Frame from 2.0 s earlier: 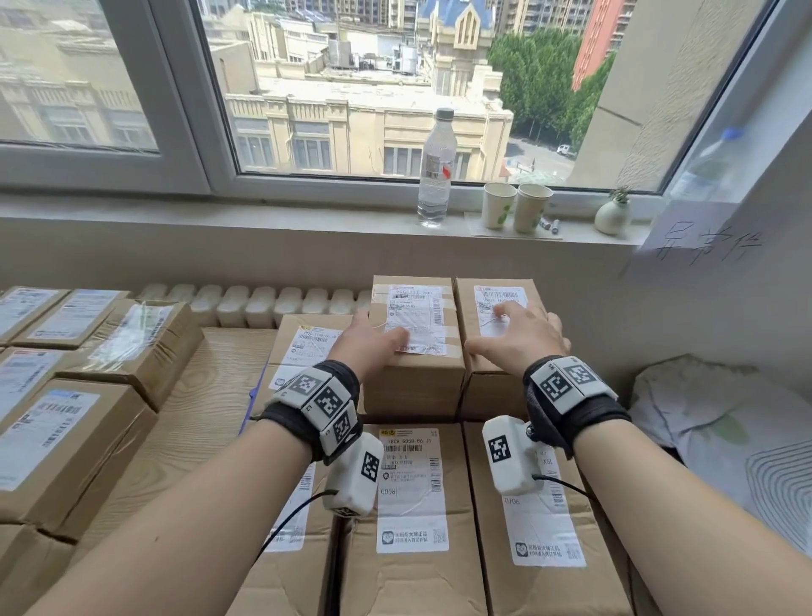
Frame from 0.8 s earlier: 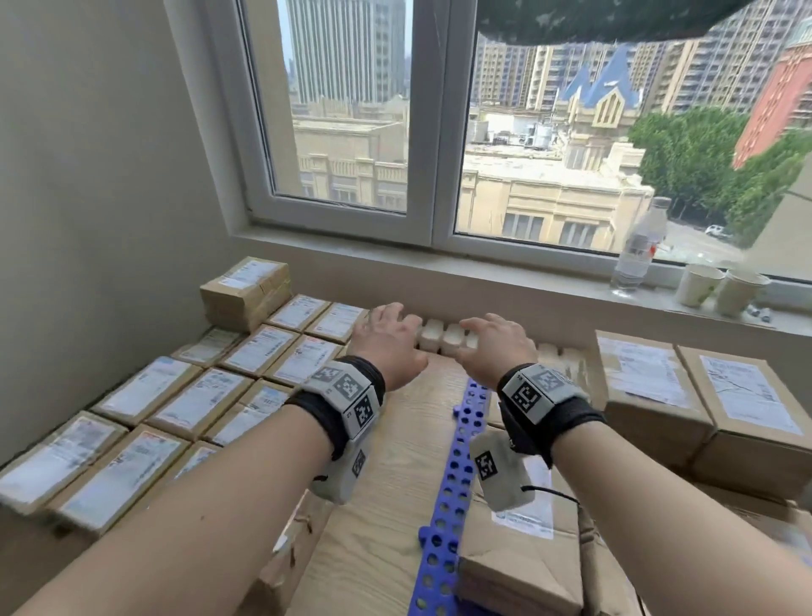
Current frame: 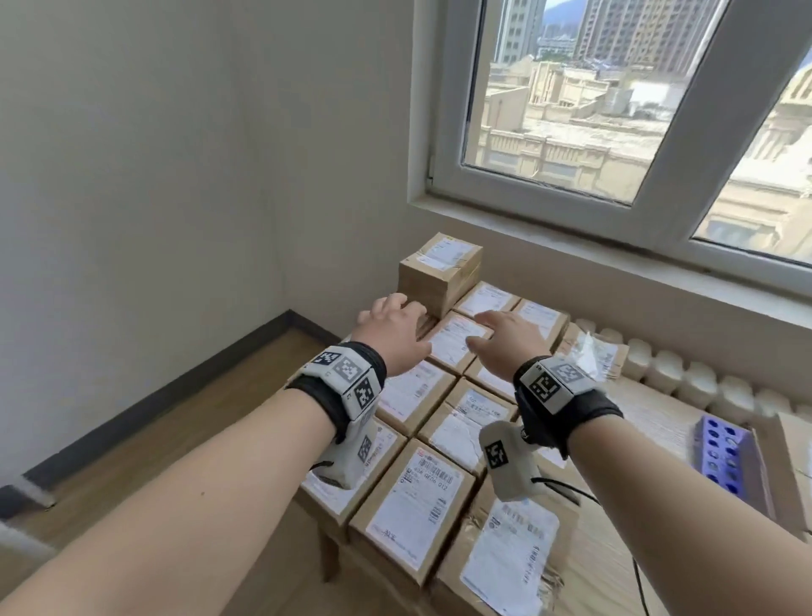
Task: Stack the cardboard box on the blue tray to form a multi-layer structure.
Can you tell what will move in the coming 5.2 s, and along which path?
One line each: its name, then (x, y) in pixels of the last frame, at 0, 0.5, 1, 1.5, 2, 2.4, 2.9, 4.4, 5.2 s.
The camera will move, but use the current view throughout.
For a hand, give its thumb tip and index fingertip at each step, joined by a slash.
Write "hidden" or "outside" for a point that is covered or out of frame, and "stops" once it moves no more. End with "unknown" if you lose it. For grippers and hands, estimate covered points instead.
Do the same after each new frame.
taped cardboard box with white label: (440, 271) (440, 271) (440, 271) (441, 269) (443, 264) (454, 256) (549, 293) outside outside
left hand: (430, 339)/(424, 307) (396, 274)/(396, 256) (407, 254)/(399, 248) (424, 261)/(418, 261) (429, 257)/(432, 259) (439, 247)/(446, 246) (535, 289)/(540, 279) outside outside
right hand: (469, 334)/(473, 314) (443, 285)/(449, 279) (448, 273)/(463, 271) (447, 275)/(458, 287) (445, 284)/(452, 281) (461, 276)/(477, 268) (558, 315)/(597, 299) outside outside

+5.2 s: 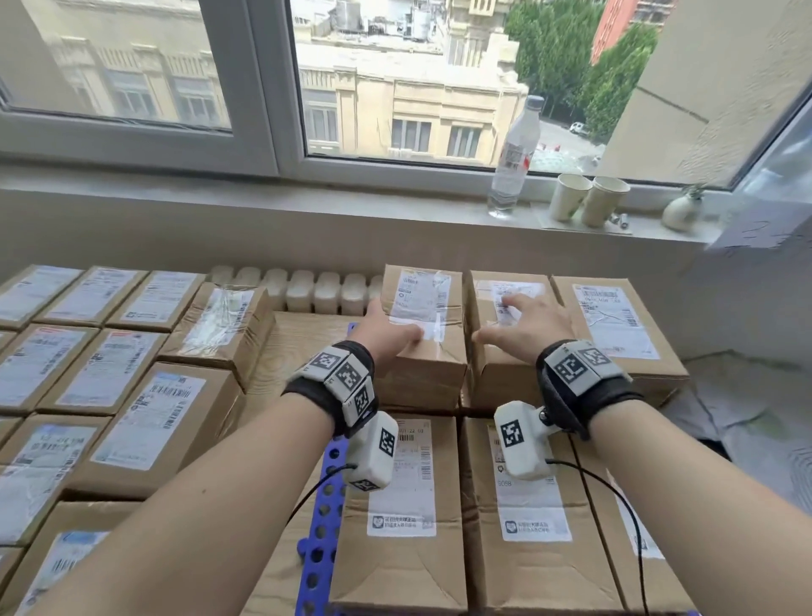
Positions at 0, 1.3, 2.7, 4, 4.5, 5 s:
cardboard box with torn white label: (63, 556) (63, 556) (63, 556) outside outside (209, 566)
left hand: (428, 332)/(398, 311) (435, 311)/(396, 287) (56, 448)/(57, 431) (65, 557)/(63, 522) (94, 579)/(110, 522) (171, 543)/(179, 461)
right hand: (472, 333)/(501, 297) (569, 329)/(608, 309) (216, 433)/(200, 427) outside/(151, 579) outside/(164, 579) (266, 524)/(297, 465)

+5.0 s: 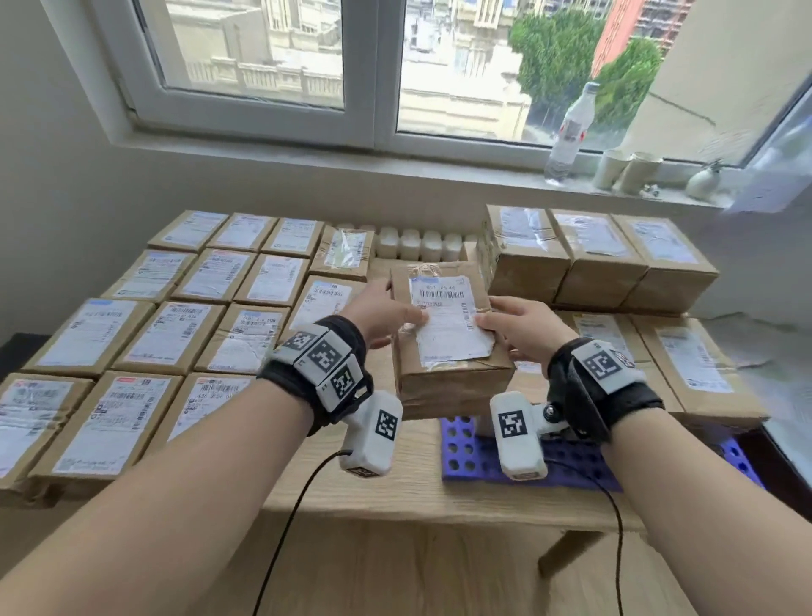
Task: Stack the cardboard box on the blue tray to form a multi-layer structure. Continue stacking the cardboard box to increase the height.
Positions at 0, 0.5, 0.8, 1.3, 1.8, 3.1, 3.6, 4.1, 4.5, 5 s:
cardboard box with torn white label: (449, 335) (618, 324) (689, 337) (684, 341) (673, 334) (698, 338) stops
cardboard box with blue-marked label: (324, 305) (324, 305) (324, 305) (324, 305) (324, 305) (324, 305) (324, 305) (324, 305) (327, 315) (339, 325)
left hand: (429, 318)/(407, 291) (622, 304)/(611, 284) (704, 314)/(699, 296) (722, 319)/(700, 307) (703, 312)/(685, 301) (412, 258)/(412, 258) (325, 272)/(327, 272) (314, 277)/(307, 277) (317, 281)/(316, 283) (333, 292)/(318, 302)
right hand: (476, 317)/(478, 299) (678, 311)/(660, 295) (756, 323)/(736, 309) (762, 334)/(735, 315) (758, 327)/(730, 307) (485, 261)/(469, 256) (397, 285)/(385, 282) (380, 300)/(370, 296) (360, 310)/(360, 306) (366, 309)/(367, 318)

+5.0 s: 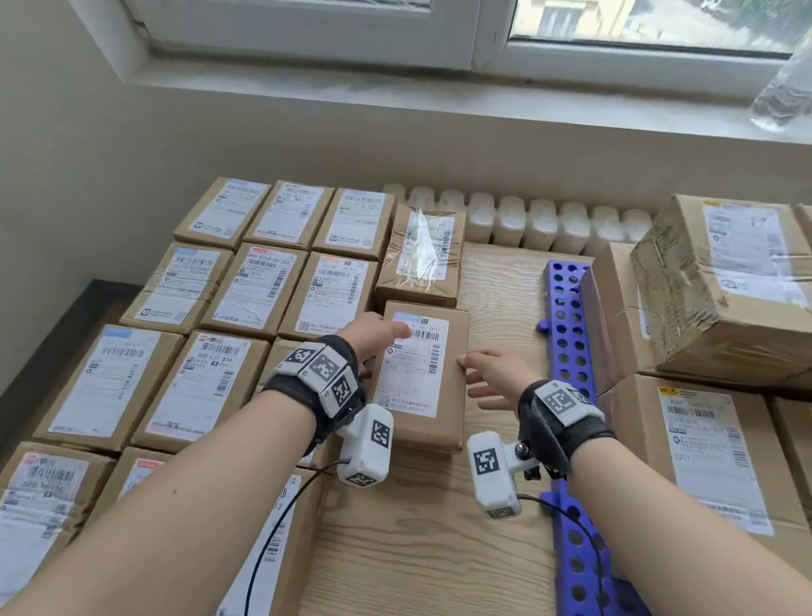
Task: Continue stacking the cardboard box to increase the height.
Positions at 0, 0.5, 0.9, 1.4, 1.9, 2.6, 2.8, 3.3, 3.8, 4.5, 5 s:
cardboard box with blue-marked label: (419, 372) (431, 373) (470, 357) (586, 370) (799, 464) (770, 447) (772, 449) (757, 441) (753, 413) stops
left hand: (411, 328)/(388, 327) (421, 334)/(400, 333) (452, 319)/(449, 321) (563, 307)/(565, 334) outside/(788, 433) (793, 405)/(738, 403) (790, 407)/(738, 403) (791, 406)/(715, 391) outside/(769, 315) (495, 250)/(467, 245) (402, 224)/(401, 229)
right hand: (458, 357)/(458, 363) (471, 360)/(468, 375) (521, 351)/(515, 361) (686, 362)/(659, 374) outside outside outside outside outside (658, 308)/(635, 298) (473, 281)/(459, 272)

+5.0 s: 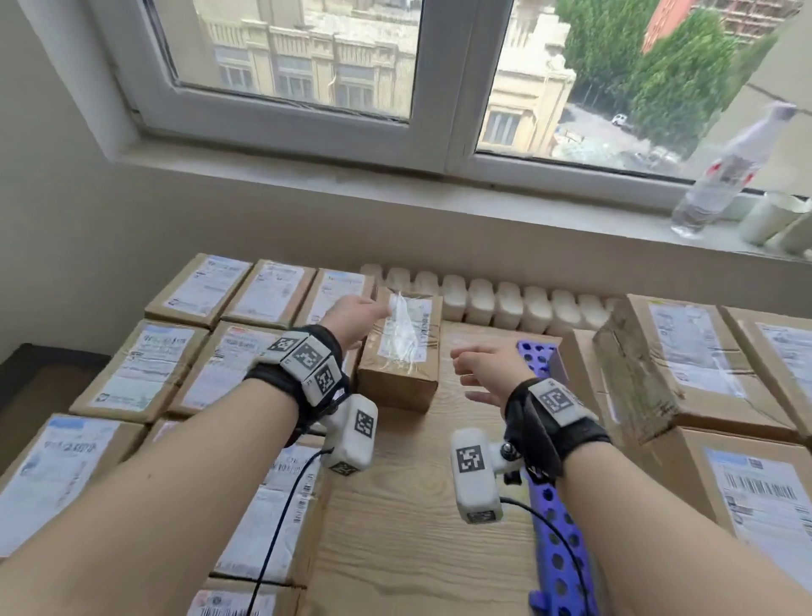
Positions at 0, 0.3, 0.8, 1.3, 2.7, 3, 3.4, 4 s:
cardboard box covered in shiny tape: (403, 343) (403, 343) (407, 343) (428, 341) outside outside outside outside
left hand: (390, 312)/(388, 317) (401, 313)/(383, 306) (407, 324)/(378, 308) (431, 337)/(404, 335) outside/(780, 359) outside outside outside
right hand: (457, 368)/(445, 359) (442, 366)/(437, 360) (438, 377)/(434, 376) (450, 366)/(460, 362) outside outside outside outside

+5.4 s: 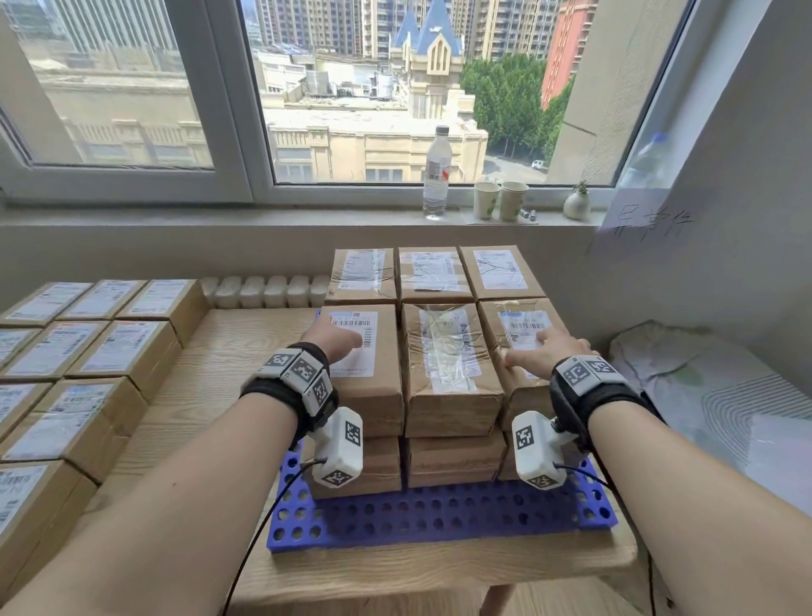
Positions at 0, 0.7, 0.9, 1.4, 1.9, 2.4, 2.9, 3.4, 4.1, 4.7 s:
cardboard box with red-marked barcode label: hidden hidden hidden hidden outside outside outside (13, 541) (68, 413) (262, 239)
left hand: (352, 342)/(340, 327) (322, 317)/(310, 314) (297, 313)/(297, 308) (110, 356)/(123, 348) outside outside outside (3, 512)/(18, 507) (72, 364)/(100, 378) (251, 210)/(265, 224)
right hand: (500, 357)/(538, 339) (475, 319)/(492, 304) (416, 308)/(426, 291) (196, 356)/(188, 349) (105, 434)/(88, 436) (58, 486)/(55, 492) (38, 505)/(61, 517) (66, 521)/(91, 522) (136, 388)/(143, 399) (301, 237)/(312, 228)

